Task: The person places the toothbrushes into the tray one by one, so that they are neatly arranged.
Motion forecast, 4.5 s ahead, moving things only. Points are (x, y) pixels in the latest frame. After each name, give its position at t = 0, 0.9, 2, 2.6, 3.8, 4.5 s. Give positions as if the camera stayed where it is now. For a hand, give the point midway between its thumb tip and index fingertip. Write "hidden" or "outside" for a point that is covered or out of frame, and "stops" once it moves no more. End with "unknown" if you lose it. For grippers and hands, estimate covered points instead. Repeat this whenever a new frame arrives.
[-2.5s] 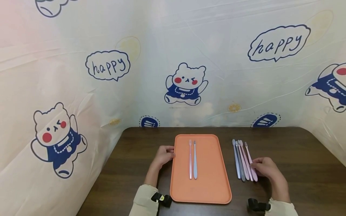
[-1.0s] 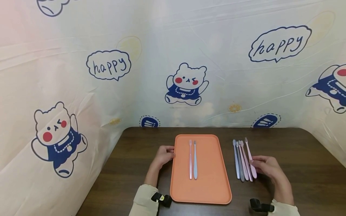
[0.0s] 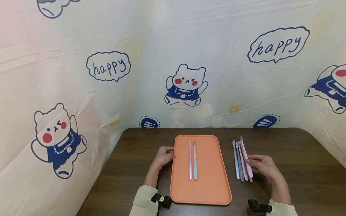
pink toothbrush with rounded handle: (246, 157) (240, 155) (237, 156) (235, 155) (230, 155) (227, 156)
right hand: (242, 159) (237, 157) (233, 158) (231, 157) (226, 158) (223, 158)

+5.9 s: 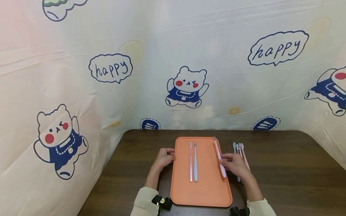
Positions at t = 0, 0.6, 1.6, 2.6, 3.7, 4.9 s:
pink toothbrush with rounded handle: (220, 157) (218, 157) (213, 158) (209, 159) (204, 160) (202, 162)
right hand: (215, 161) (214, 160) (208, 160) (205, 161) (201, 162) (198, 164)

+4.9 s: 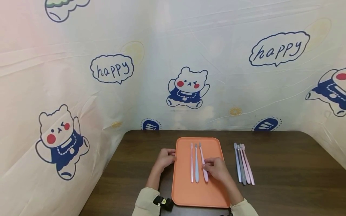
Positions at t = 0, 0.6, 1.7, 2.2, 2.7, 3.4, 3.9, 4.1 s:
right hand: (199, 165) (197, 164) (196, 165) (197, 165) (200, 164) (202, 163) (205, 161) (206, 161)

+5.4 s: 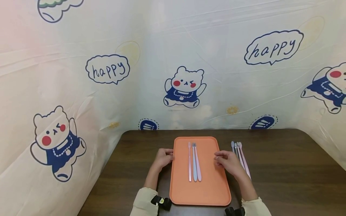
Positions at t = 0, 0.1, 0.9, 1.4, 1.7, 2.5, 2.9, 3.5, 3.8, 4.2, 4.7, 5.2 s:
right hand: (211, 157) (211, 157) (221, 155) (228, 154) (233, 155) (241, 159) (243, 162) (243, 164) stops

